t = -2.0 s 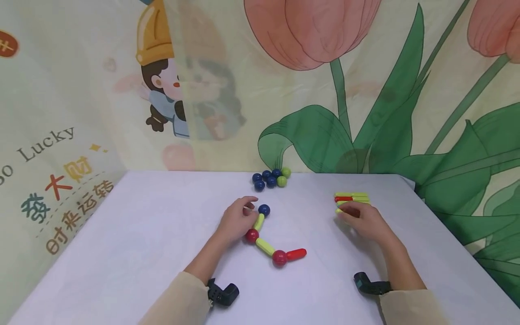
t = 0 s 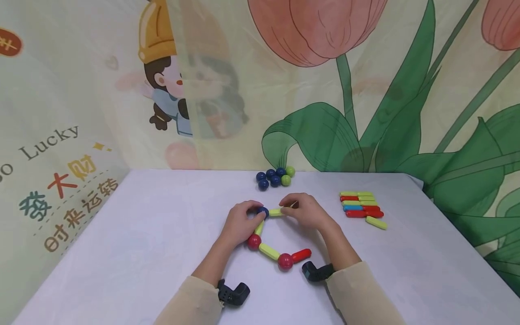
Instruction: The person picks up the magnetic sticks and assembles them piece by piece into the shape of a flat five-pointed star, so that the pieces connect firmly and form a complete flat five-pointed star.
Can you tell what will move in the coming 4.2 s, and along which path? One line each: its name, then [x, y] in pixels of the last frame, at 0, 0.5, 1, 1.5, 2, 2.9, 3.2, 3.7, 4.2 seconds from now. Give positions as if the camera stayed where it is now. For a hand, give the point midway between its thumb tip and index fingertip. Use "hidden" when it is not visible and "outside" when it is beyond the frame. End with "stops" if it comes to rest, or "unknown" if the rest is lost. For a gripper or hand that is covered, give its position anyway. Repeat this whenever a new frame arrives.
magnetic stick-and-ball assembly: [269, 251] [266, 248] [262, 243] stops
green magnetic ball: [286, 181] [286, 181] [285, 180] [286, 183] [290, 186] [293, 203] [290, 206] [284, 207] [283, 206]
left hand: [263, 210] [256, 208] stops
right hand: [280, 209] [291, 187] [287, 181] [286, 182] [289, 185] [291, 202] [289, 206] stops

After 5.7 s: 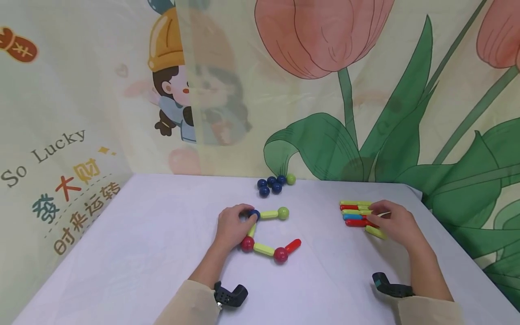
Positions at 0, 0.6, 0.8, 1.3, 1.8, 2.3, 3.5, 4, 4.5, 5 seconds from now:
yellow-green magnetic stick: [375, 232] [373, 231] [373, 232] [367, 227] [358, 222] [345, 218] [300, 214] [294, 218] stops
right hand: [368, 216] [373, 231] [371, 232] [366, 227] [356, 220] [341, 219] [297, 215] [292, 219] [294, 223] [292, 232]

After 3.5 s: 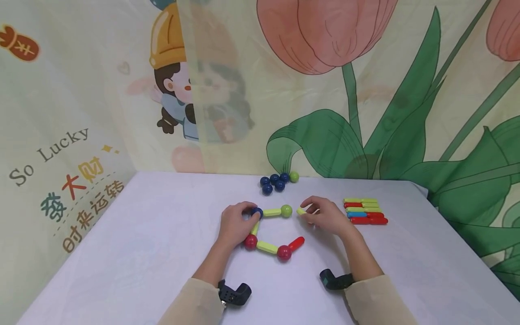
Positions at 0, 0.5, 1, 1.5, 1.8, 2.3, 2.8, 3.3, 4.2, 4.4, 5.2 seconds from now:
magnetic stick-and-ball assembly: [267, 247] [268, 247] [269, 249] [269, 252] [269, 252] [298, 250] [295, 246] [303, 245] [304, 243] [304, 242] [303, 247]
yellow-green magnetic stick: [272, 212] [272, 212] [272, 214] [269, 215] [269, 215] [265, 222] [261, 219] [261, 238] stops
green magnetic ball: [286, 211] [286, 211] [287, 213] [283, 212] [283, 212] [272, 213] [265, 212] [258, 220] stops
yellow-green magnetic stick: [303, 212] [298, 216] [298, 220] [295, 219] [296, 219] [286, 210] [277, 208] [268, 213] stops
left hand: [257, 210] [257, 211] [257, 212] [255, 213] [258, 214] [257, 215] [265, 209] [265, 216] stops
right hand: [300, 213] [295, 217] [298, 221] [295, 230] [290, 247] [296, 233] [290, 230] [291, 224] [293, 216] [297, 204] [297, 170]

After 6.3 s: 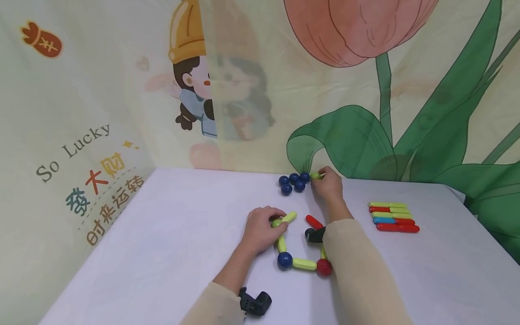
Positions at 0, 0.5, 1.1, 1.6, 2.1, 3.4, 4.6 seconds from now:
green magnetic ball: [315, 176] [319, 177] [322, 177] [310, 196] [305, 209] [302, 213] [302, 213]
right hand: [317, 177] [321, 176] [322, 176] [310, 196] [304, 209] [313, 226] [312, 226]

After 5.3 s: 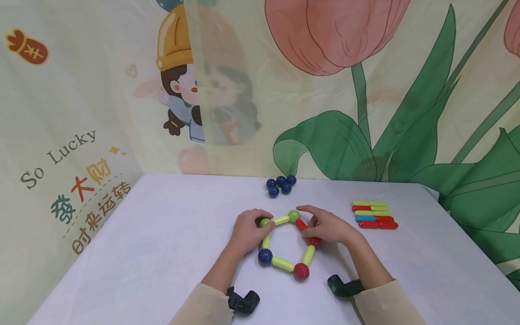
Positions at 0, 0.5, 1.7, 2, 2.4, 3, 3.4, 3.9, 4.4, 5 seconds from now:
green magnetic ball: [264, 223] [267, 221] [274, 219] stops
green magnetic ball: [293, 216] [299, 221] [304, 220] stops
red magnetic stick: [369, 225] [369, 225] [369, 225] [368, 224] [366, 223] [365, 220] [353, 211] [327, 219] [321, 222] [319, 223]
right hand: [298, 224] [299, 227] [311, 221] [343, 216] [367, 225] [361, 226] [349, 215] [324, 223] [316, 226] [317, 226]

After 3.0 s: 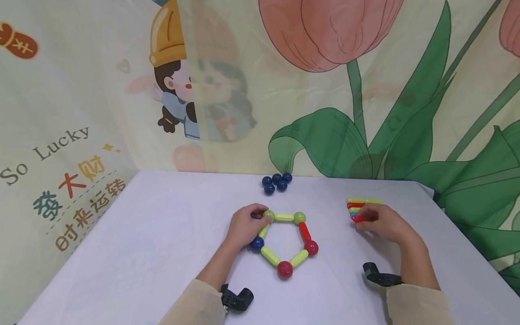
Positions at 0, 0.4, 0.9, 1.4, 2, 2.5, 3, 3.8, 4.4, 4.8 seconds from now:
red magnetic stick: [360, 218] [348, 209] [323, 217] [316, 220] stops
right hand: [357, 224] [345, 214] [319, 221] [311, 224] [313, 224] [324, 217] [340, 210] [382, 219] [380, 229] [374, 232]

